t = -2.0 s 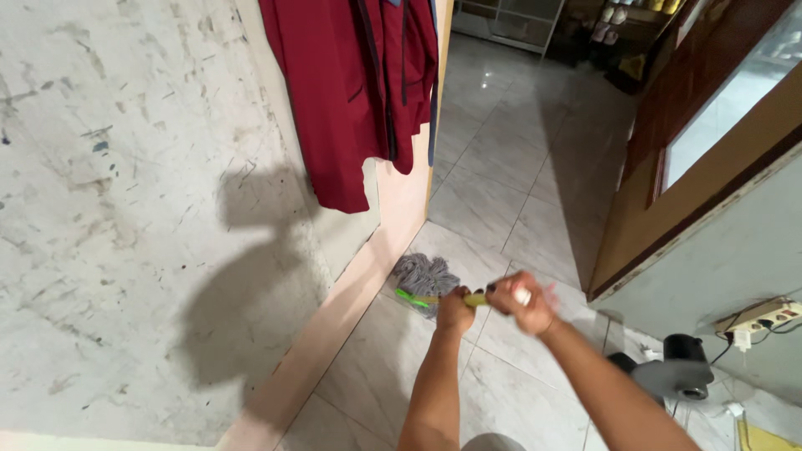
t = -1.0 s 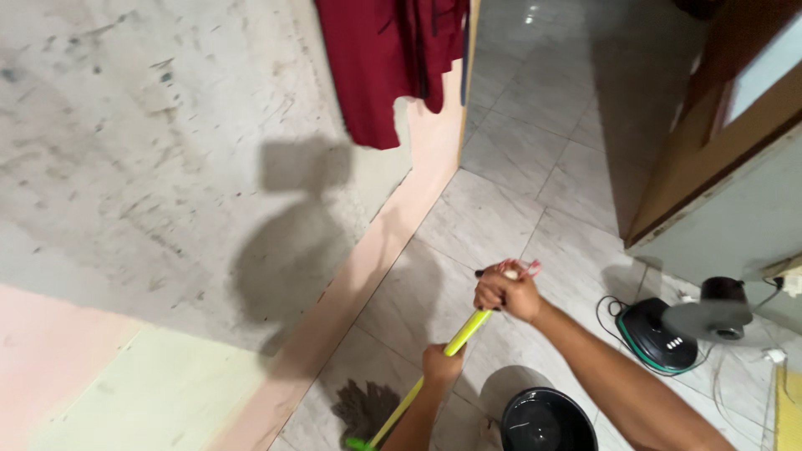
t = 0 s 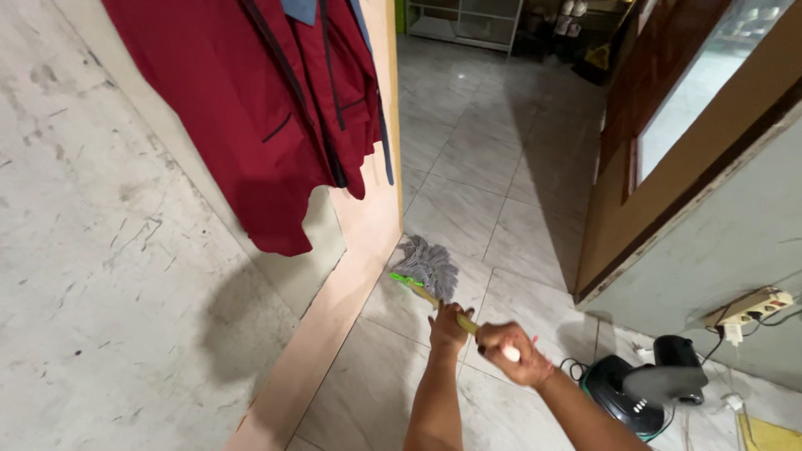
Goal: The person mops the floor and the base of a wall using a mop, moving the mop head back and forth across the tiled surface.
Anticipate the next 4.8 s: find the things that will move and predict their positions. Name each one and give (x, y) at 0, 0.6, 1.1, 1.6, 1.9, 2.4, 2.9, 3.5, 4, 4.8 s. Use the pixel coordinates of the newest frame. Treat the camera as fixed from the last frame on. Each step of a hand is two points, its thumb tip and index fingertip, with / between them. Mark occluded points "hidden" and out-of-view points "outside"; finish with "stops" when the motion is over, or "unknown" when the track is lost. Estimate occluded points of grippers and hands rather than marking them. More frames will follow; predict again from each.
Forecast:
grey string mop with yellow-green handle: (426, 294) (342, 437) outside (415, 398) (479, 336) (474, 408) outside outside outside outside
left hand: (473, 314)/(468, 310) (400, 374)/(396, 381) outside (476, 342)/(475, 354) (533, 322)/(523, 321) (546, 360)/(537, 357) outside outside outside outside
right hand: (487, 350)/(490, 345) (418, 324)/(438, 337) (372, 430)/(387, 441) (505, 306)/(522, 330) (557, 328)/(552, 330) (572, 332)/(590, 352) outside outside outside unknown

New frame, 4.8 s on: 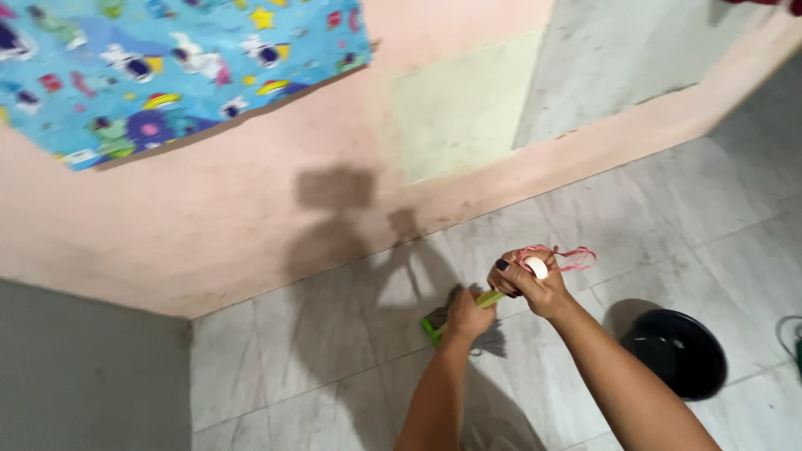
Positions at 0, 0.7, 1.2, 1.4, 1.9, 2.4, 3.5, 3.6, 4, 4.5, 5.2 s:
grey string mop with yellow-green handle: (446, 327) (383, 329) (541, 260) (566, 240) (472, 260) (314, 312) (580, 197) (595, 200) (545, 229) (360, 281) (358, 298)
left hand: (494, 297)/(482, 299) (443, 310)/(438, 318) (582, 269)/(577, 273) (602, 264)/(592, 264) (515, 249)/(511, 254) (367, 299)/(367, 291) (620, 217)/(610, 221) (636, 223)/(627, 226) (595, 232)/(592, 234) (417, 259)/(412, 260) (418, 284)/(413, 284)
right hand: (503, 265)/(520, 285) (467, 283)/(485, 301) (604, 251)/(607, 261) (602, 262)/(612, 259) (533, 232)/(543, 238) (386, 278)/(389, 284) (619, 209)/(630, 204) (619, 220)/(626, 219) (611, 200)/(612, 212) (417, 212)/(435, 221) (445, 232)/(458, 250)

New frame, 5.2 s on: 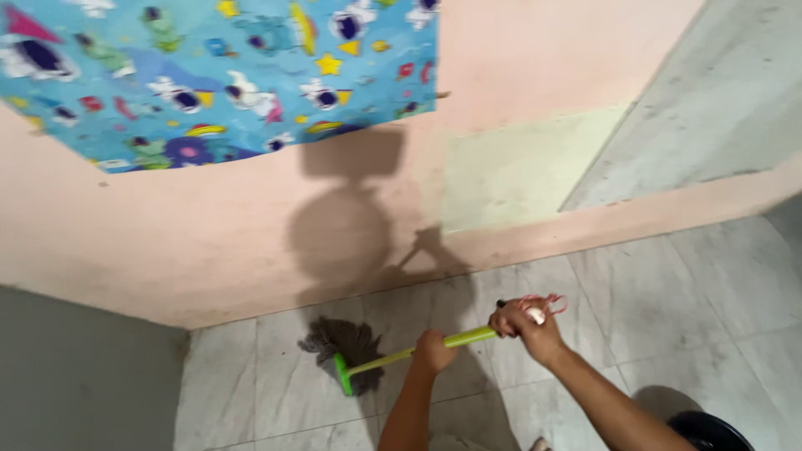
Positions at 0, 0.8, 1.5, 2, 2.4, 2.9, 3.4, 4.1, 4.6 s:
grey string mop with yellow-green handle: (392, 358) (684, 316) (474, 385) (362, 445) (484, 397) (697, 361) (624, 375) (296, 426) (328, 400)
left hand: (453, 344)/(448, 343) (722, 353)/(720, 348) (527, 363)/(518, 362) (426, 422)/(416, 424) (542, 382)/(538, 383) (731, 388)/(730, 383) (678, 379)/(666, 379) (360, 407)/(351, 404) (398, 373)/(397, 375)
right hand: (503, 308)/(516, 331) (743, 345)/(752, 345) (609, 356)/(619, 372) (463, 422)/(475, 444) (640, 371)/(643, 401) outside (769, 387)/(768, 407) (384, 418)/(390, 429) (431, 378)/(439, 401)

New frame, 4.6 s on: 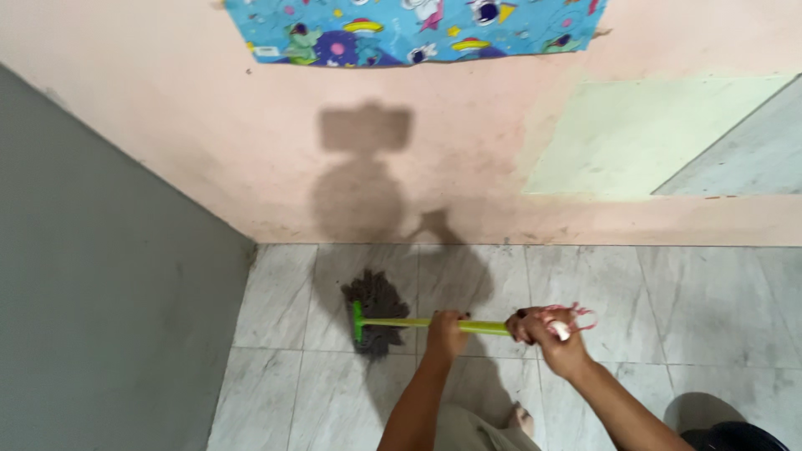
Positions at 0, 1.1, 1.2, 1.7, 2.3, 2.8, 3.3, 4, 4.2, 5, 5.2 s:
grey string mop with yellow-green handle: (407, 322) (488, 266) (445, 265) (277, 273) (385, 270) (548, 277) (441, 269) (243, 269) (264, 274) (512, 284) (549, 286)
left hand: (467, 318)/(464, 320) (538, 272)/(529, 282) (499, 272)/(493, 274) (338, 271)/(331, 280) (443, 272)/(440, 271) (593, 287)/(591, 287) (503, 265)/(494, 276) (307, 269)/(304, 278) (328, 268)/(325, 274) (569, 290)/(561, 285) (604, 300)/(598, 289)
right hand: (526, 319)/(529, 341) (557, 248)/(568, 268) (512, 241)/(523, 259) (349, 271)/(357, 276) (482, 250)/(479, 268) (626, 272)/(621, 286) (497, 238)/(507, 258) (323, 274)/(324, 277) (340, 253)/(343, 255) (598, 252)/(602, 279) (586, 287)/(587, 291)

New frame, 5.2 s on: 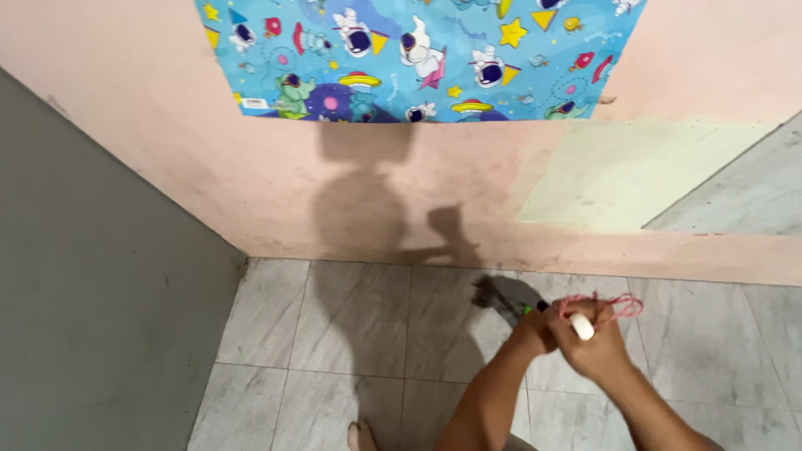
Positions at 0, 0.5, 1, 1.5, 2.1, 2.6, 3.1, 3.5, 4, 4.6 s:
grey string mop with yellow-green handle: (521, 311) (372, 314) (215, 311) (254, 320) (461, 356) (450, 349) (243, 332) (196, 347) (330, 350) (531, 388)
left hand: (576, 327)/(571, 315) (433, 308)/(427, 306) (285, 323)/(273, 310) (328, 314)/(331, 313) (529, 356)/(521, 360) (505, 357)/(500, 354) (318, 330)/(312, 332) (277, 342)/(265, 349) (395, 350)/(394, 346) (576, 405)/(572, 401)
right hand: (553, 316)/(554, 319) (390, 312)/(400, 327) (278, 329)/(287, 334) (323, 311)/(329, 331) (530, 342)/(540, 371) (495, 368)/(507, 376) (290, 341)/(305, 348) (269, 347)/(273, 371) (427, 346)/(435, 373) (577, 420)/(575, 441)

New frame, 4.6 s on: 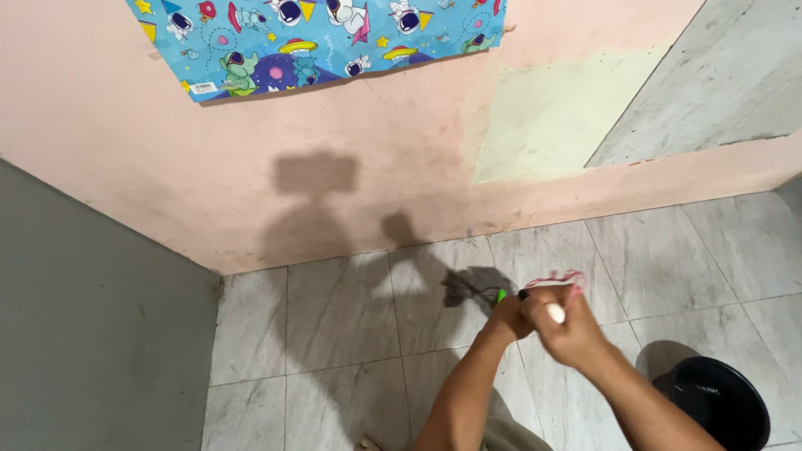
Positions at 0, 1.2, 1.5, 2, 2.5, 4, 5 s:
grey string mop with yellow-green handle: (499, 298) (192, 375) (261, 347) (420, 296) (416, 269) (373, 277) (322, 288)
left hand: (545, 312)/(542, 311) (269, 351)/(260, 361) (328, 324)/(326, 325) (480, 288)/(477, 286) (457, 294)/(457, 285) (436, 269)/(433, 270) (381, 278)/(375, 276)
right hand: (531, 297)/(533, 316) (280, 360)/(275, 351) (341, 301)/(343, 332) (506, 260)/(516, 285) (417, 292)/(427, 300) (456, 248)/(466, 269) (343, 287)/(349, 295)

